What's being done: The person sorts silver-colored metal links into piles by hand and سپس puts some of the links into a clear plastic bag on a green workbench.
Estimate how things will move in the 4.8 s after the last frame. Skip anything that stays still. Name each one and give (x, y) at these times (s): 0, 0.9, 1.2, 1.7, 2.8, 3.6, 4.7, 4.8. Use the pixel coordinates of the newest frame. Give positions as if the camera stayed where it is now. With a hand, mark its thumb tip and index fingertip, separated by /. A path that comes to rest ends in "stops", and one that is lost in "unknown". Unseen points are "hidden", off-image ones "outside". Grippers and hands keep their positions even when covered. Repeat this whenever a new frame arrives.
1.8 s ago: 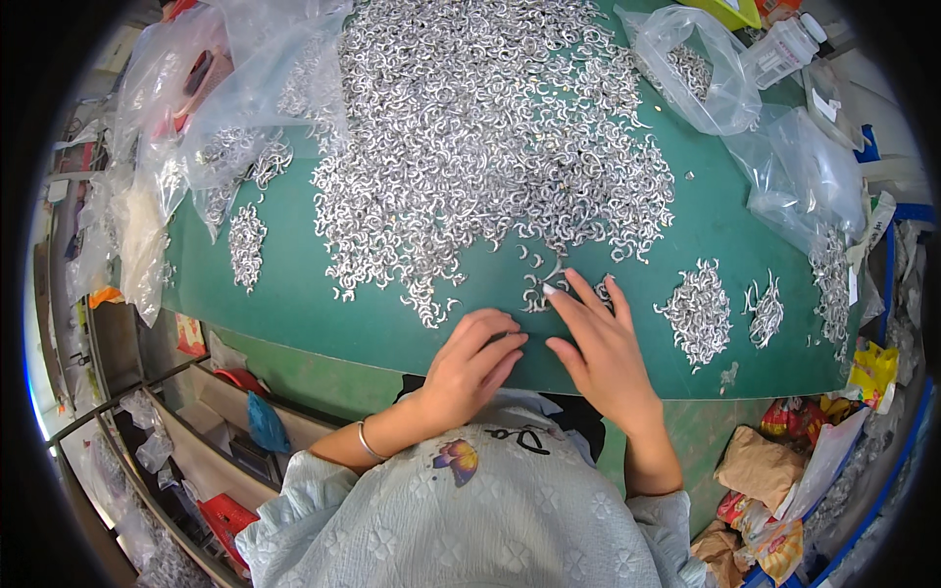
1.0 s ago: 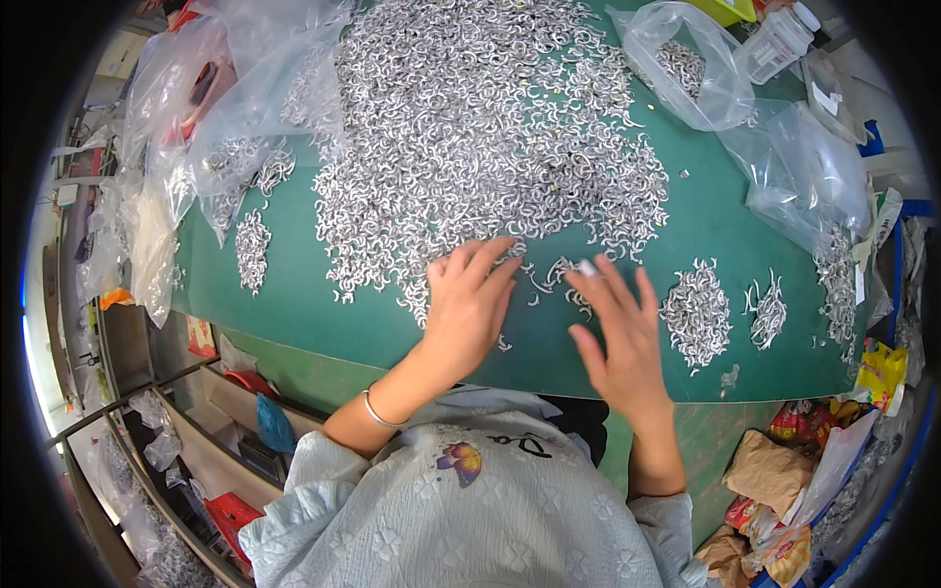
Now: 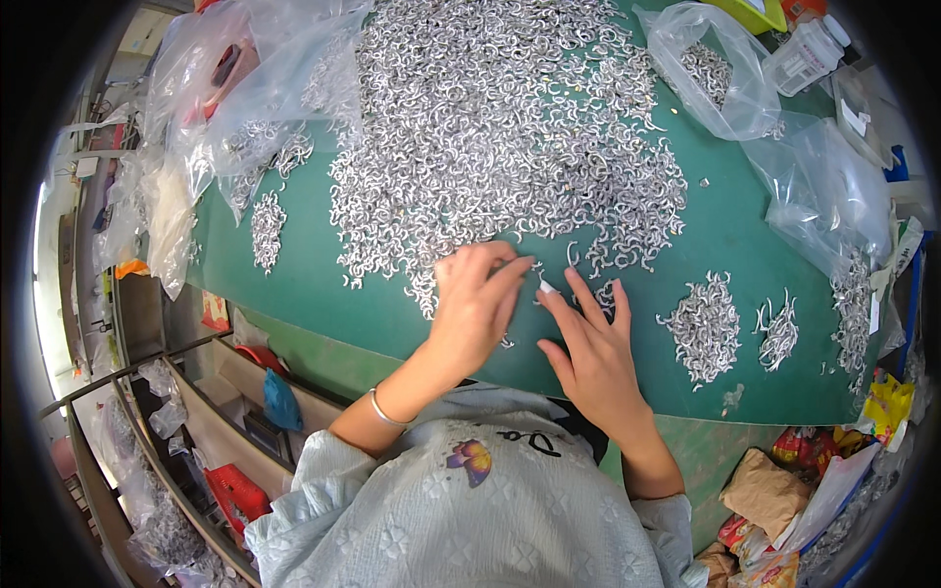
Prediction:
small bunch of silver metal links: (507, 341) (511, 343) (506, 347) (503, 353) (503, 353) (542, 319) hidden hidden
long curved silver metal link: (540, 276) (547, 257) (521, 254) stops
left hand: (511, 282)/(523, 259) (515, 360)/(517, 346) (512, 364)/(517, 351) (519, 315)/(538, 294) (507, 334)/(527, 311) (527, 341)/(545, 320) (527, 363)/(542, 340) (527, 364)/(542, 340)
right hand: (554, 336)/(559, 290) (553, 335)/(575, 273) (561, 335)/(585, 280) (559, 335)/(573, 291) (559, 351)/(566, 317) (567, 319)/(555, 270) (604, 340)/(626, 304) (590, 336)/(607, 301)

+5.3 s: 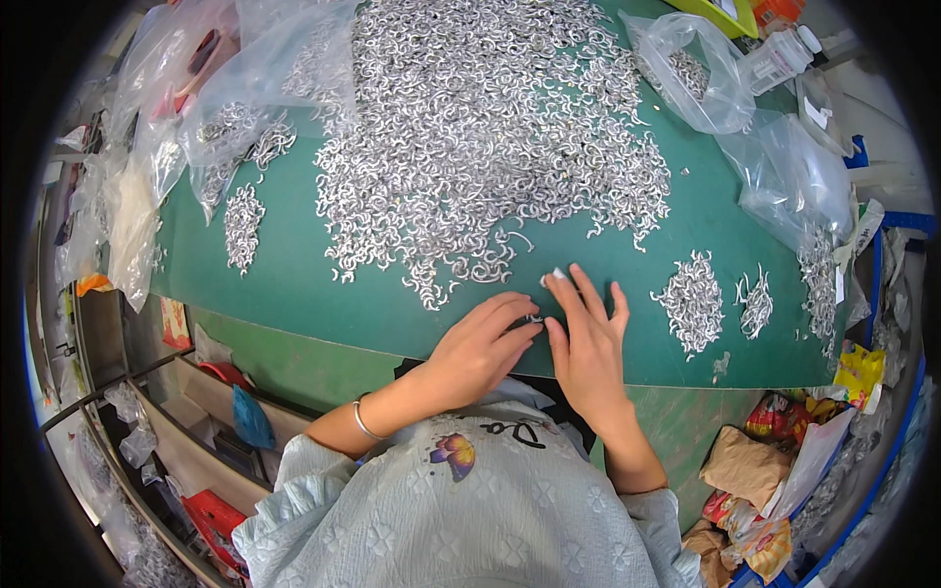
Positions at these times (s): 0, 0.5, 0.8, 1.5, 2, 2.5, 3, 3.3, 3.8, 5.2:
small bunch of silver metal links: (534, 318) (531, 317) hidden hidden hidden (267, 255) stops
left hand: (522, 347)/(537, 325) (528, 352)/(543, 325) (512, 355)/(538, 331) (411, 351)/(430, 331) (313, 299)/(319, 285) (318, 263)/(314, 235) (425, 297)/(435, 262) (458, 315)/(470, 292) (426, 310)/(427, 282) (441, 297)/(442, 266)
right hand: (553, 322)/(559, 283) (563, 329)/(572, 295) (579, 323)/(581, 298) (465, 319)/(424, 283) (465, 315)/(435, 277) (469, 282)/(463, 229) (503, 283)/(491, 244) (496, 280)/(487, 239) (513, 279)/(503, 250) (474, 305)/(469, 260)

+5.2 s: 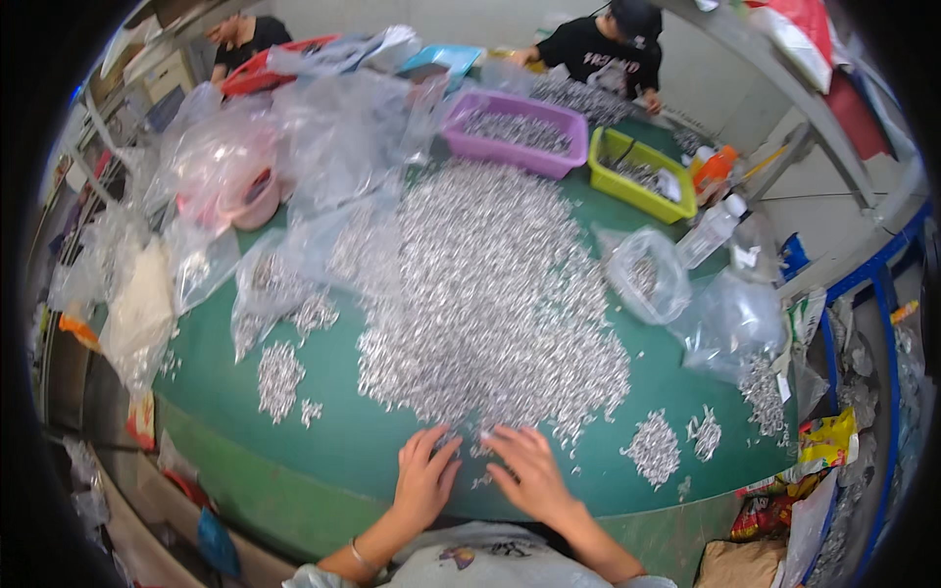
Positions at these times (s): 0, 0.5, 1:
right hand: (486, 472)/(485, 438) (502, 451)/(511, 418) (485, 459)/(502, 416)

